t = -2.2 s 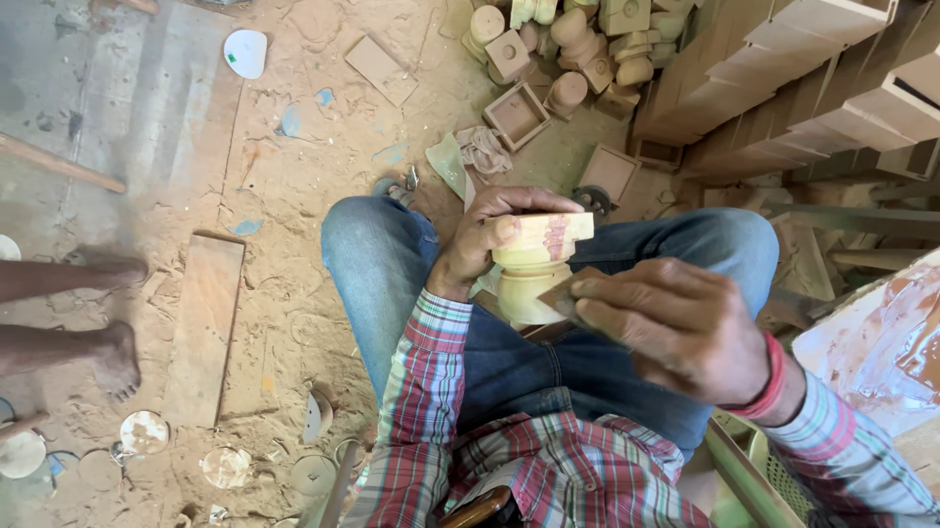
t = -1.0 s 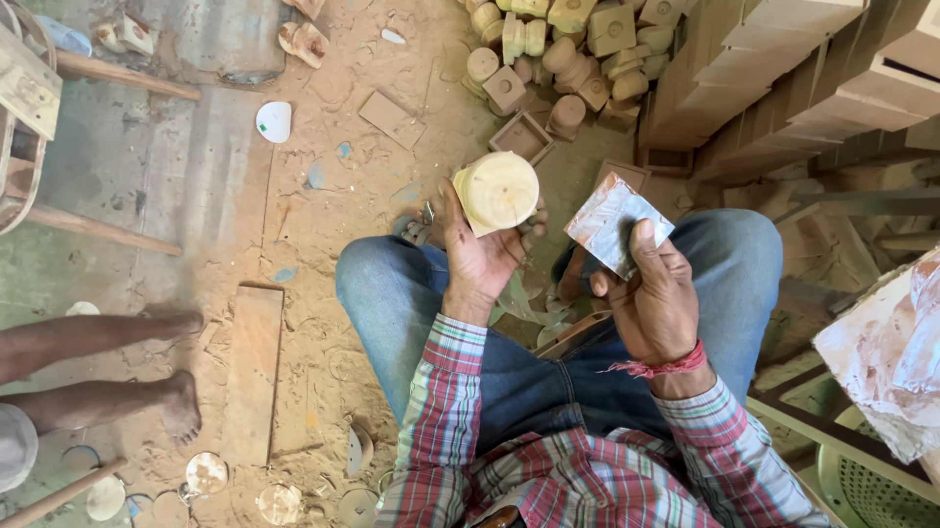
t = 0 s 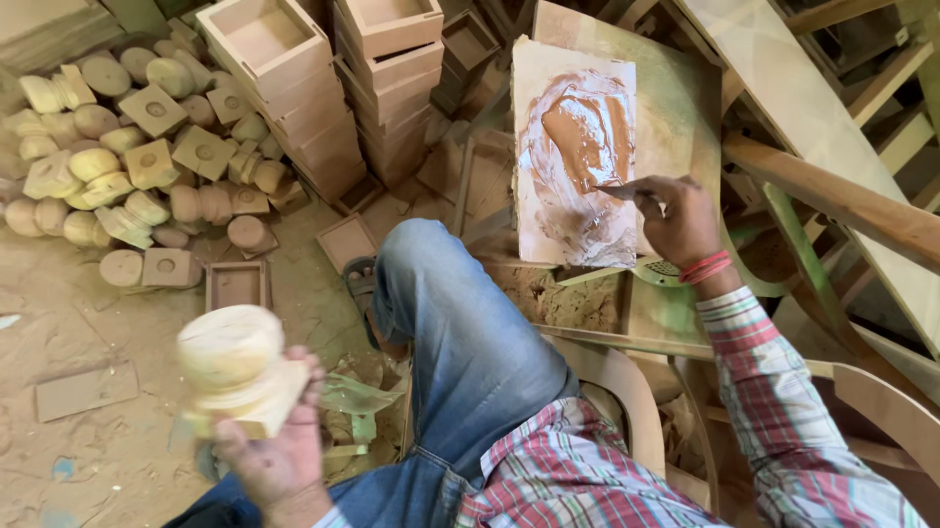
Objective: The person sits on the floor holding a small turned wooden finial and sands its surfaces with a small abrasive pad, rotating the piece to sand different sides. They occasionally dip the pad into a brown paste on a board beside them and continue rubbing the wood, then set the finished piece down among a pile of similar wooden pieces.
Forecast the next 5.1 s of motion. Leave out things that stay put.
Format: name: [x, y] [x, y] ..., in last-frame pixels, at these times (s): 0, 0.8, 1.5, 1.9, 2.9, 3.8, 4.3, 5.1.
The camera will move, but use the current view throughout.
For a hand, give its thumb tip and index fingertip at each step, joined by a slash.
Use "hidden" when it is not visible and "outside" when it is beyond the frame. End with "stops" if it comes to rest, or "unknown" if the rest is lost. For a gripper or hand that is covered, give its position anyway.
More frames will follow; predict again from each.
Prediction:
turned wooden finial with square base: [239, 371] [509, 232] [490, 247] [415, 268] [358, 321] [358, 338] [352, 340] [349, 346]
flat rectangular metal scraper: [623, 191] [587, 195] [614, 207] [551, 252] [397, 303] [386, 302] [370, 335] [374, 301]
left hand: [223, 417]/[252, 328] [490, 229]/[520, 205] [463, 241]/[499, 210] [358, 291]/[446, 263] [293, 352]/[395, 316] [284, 376]/[391, 329] [280, 381]/[386, 332] [273, 384]/[388, 341]
right hand: [629, 187]/[616, 174] [577, 172]/[565, 156] [598, 190]/[585, 172] [559, 246]/[549, 239] [435, 325]/[414, 323] [435, 304]/[410, 319] [417, 350]/[385, 349] [426, 308]/[390, 321]

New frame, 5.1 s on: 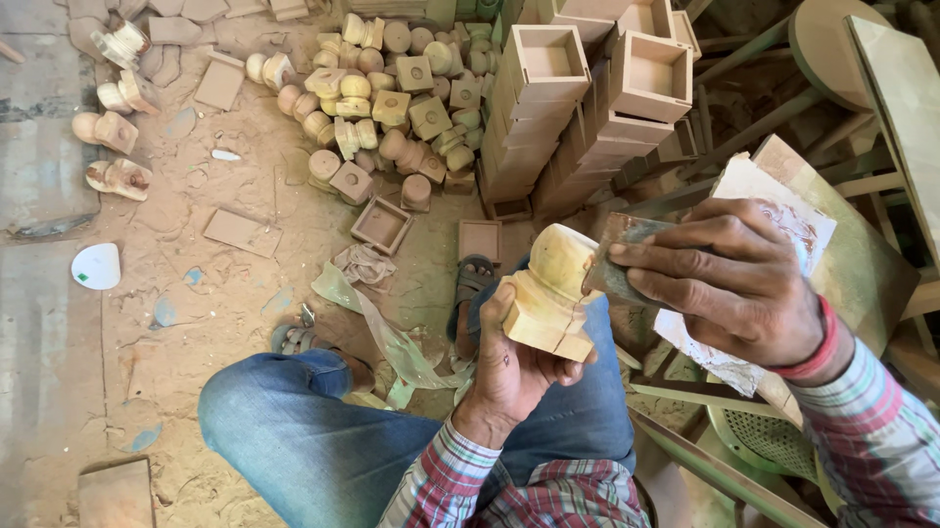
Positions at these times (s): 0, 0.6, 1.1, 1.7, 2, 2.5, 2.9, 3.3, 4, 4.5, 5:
turned wooden finial with square base: [555, 290] [544, 289] [543, 282] [532, 275] [531, 275] [525, 273] [527, 277] [516, 270] [510, 273] stops
flat rectangular metal scraper: [634, 260] [614, 251] [623, 247] [598, 261] [600, 257] [598, 256] [609, 256] [607, 253] [567, 223] [582, 241] [583, 238]
left hand: [492, 282]/[577, 307] [485, 284]/[566, 300] [481, 284]/[564, 299] [471, 282]/[554, 293] [470, 285]/[554, 294] [460, 279]/[550, 291] [460, 278]/[554, 296] [453, 277]/[541, 292] stops
right hand: [667, 287]/[645, 278] [644, 287]/[611, 271] [659, 279]/[619, 253] [621, 315]/[584, 272] [643, 302]/[592, 262] [598, 293]/[573, 273] [600, 296]/[594, 283] [597, 288]/[585, 269] [577, 275]/[545, 241] [598, 291]/[564, 267] [595, 298]/[572, 268]

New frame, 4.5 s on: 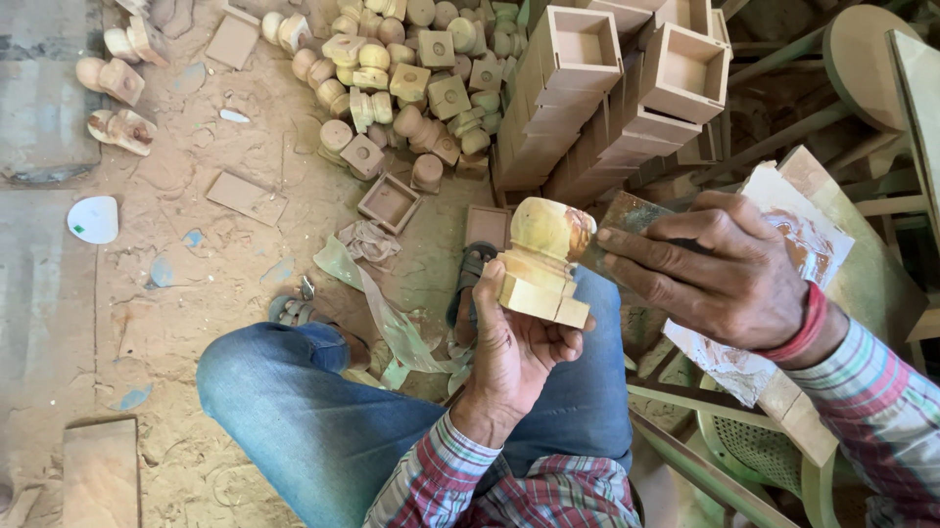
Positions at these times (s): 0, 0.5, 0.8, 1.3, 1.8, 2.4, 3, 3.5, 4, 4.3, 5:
turned wooden finial with square base: [545, 261] [543, 265] [547, 269] [551, 273] [546, 270] [537, 265] [534, 260] [530, 258] [526, 257] [522, 258] [528, 270]
flat rectangular metal scraper: [627, 235] [627, 232] [626, 212] [639, 234] [627, 235] [619, 235] [626, 235] [615, 233] [610, 238] [636, 224] [642, 218]
left hand: [483, 263]/[569, 286] [483, 260]/[568, 282] [486, 266]/[570, 288] [492, 269]/[575, 291] [488, 271]/[566, 286] [479, 269]/[558, 284] [474, 267]/[559, 284] [471, 268]/[554, 284] [467, 266]/[552, 283] [458, 265]/[548, 280] [462, 274]/[549, 278]
right hand: [637, 286]/[607, 259] [631, 293]/[613, 261] [668, 258]/[622, 227] [694, 268]/[636, 244] [636, 288]/[620, 251] [621, 292]/[600, 261] [631, 282]/[597, 255] [614, 284]/[585, 256] [614, 289]/[593, 263] [626, 274]/[613, 256] [645, 239]/[638, 183]

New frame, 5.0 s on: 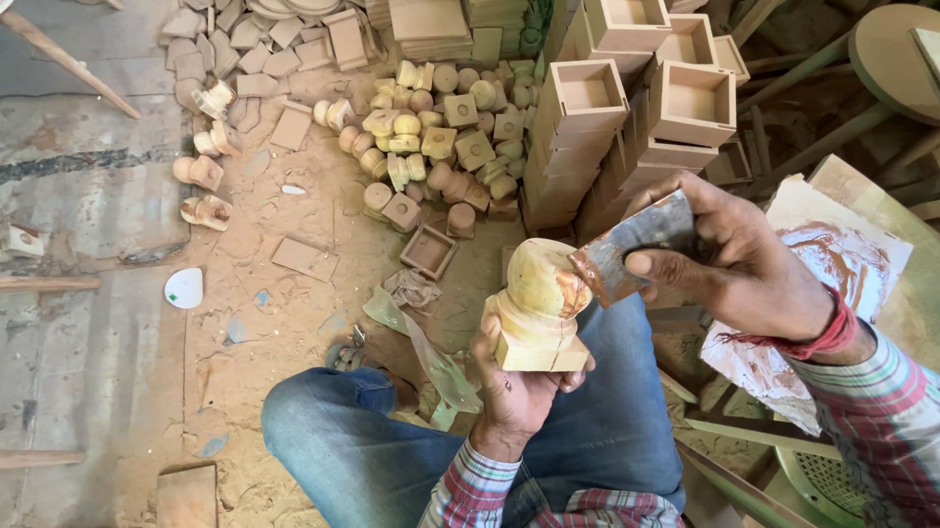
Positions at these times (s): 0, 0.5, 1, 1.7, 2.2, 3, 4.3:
turned wooden finial with square base: [542, 305] [540, 306] [535, 301] [529, 299] [522, 296] [512, 287] [513, 284]
flat rectangular metal scraper: [634, 248] [619, 267] [612, 276] [600, 270] [587, 271] [649, 272] [597, 352]
left hand: [479, 313]/[564, 311] [480, 313]/[564, 312] [473, 310]/[557, 315] [466, 307]/[552, 312] [464, 307]/[546, 311] [450, 299]/[536, 302] [457, 307]/[524, 281]
right hand: [640, 267]/[627, 216] [618, 287]/[614, 255] [610, 293]/[610, 264] [610, 289]/[619, 210] [603, 288]/[605, 215] [659, 298]/[647, 274] [603, 373]/[597, 351]

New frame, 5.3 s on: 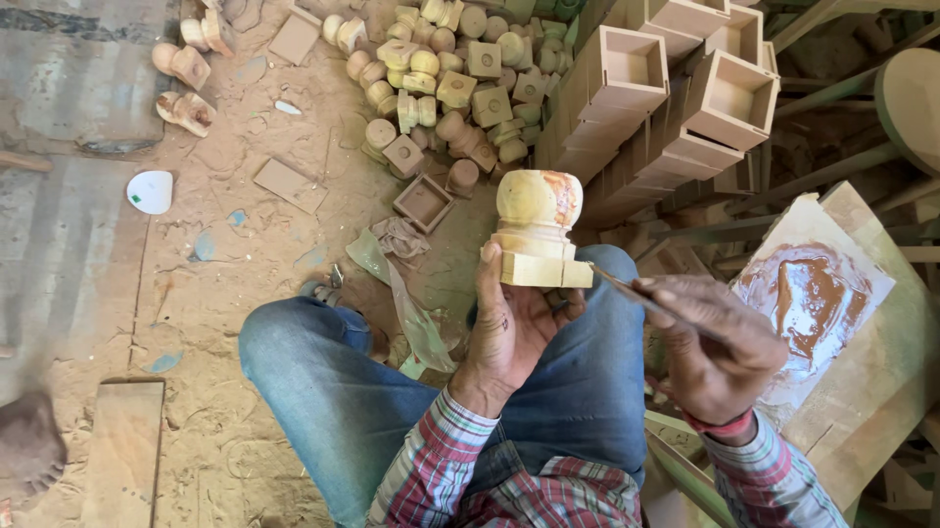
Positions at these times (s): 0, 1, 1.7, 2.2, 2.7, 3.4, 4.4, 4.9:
turned wooden finial with square base: [539, 230] [560, 237] [563, 241] [553, 239] [547, 237] [547, 257] [554, 254] [544, 237]
flat rectangular metal scraper: [646, 301] [612, 279] [614, 287] [603, 292] [613, 287] [661, 295] [693, 285] [677, 276]
left hand: [483, 247]/[561, 247] [501, 247]/[570, 247] [510, 251]/[568, 249] [500, 249]/[566, 249] [495, 245]/[559, 248] [487, 266]/[546, 246] [484, 253]/[564, 259] [482, 244]/[566, 257]
right hand: [662, 314]/[666, 300] [613, 320]/[609, 306] [639, 336]/[618, 314] [630, 353]/[602, 315] [621, 332]/[613, 304] [704, 318]/[663, 292] [694, 301]/[679, 287] [665, 291]/[665, 261]

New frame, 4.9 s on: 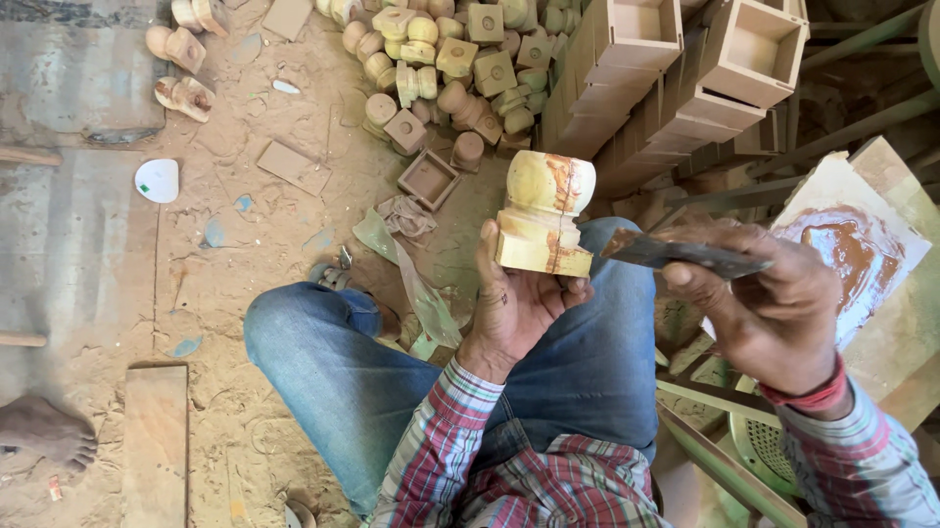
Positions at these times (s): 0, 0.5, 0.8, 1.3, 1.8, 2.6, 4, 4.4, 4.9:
turned wooden finial with square base: [545, 214] [548, 210] [546, 209] [549, 213] [552, 219] [551, 219] [567, 223] [563, 225] [569, 231]
flat rectangular metal scraper: [681, 254] [672, 228] [670, 259] [644, 269] [634, 253] [627, 251] [618, 251] [623, 258] [625, 247]
left hand: [480, 225]/[569, 234] [485, 224]/[574, 238] [484, 223]/[572, 235] [486, 224]/[572, 228] [481, 229]/[572, 237] [489, 227]/[562, 232] [498, 219]/[578, 241] [500, 221]/[575, 244] [508, 221]/[580, 246]
right hand: [669, 270]/[669, 238] [670, 252]/[682, 205] [672, 265]/[673, 249] [652, 275]/[643, 265] [670, 260]/[650, 243] [652, 309]/[609, 274] [623, 298]/[603, 265] [643, 314]/[611, 271] [640, 301]/[614, 263]

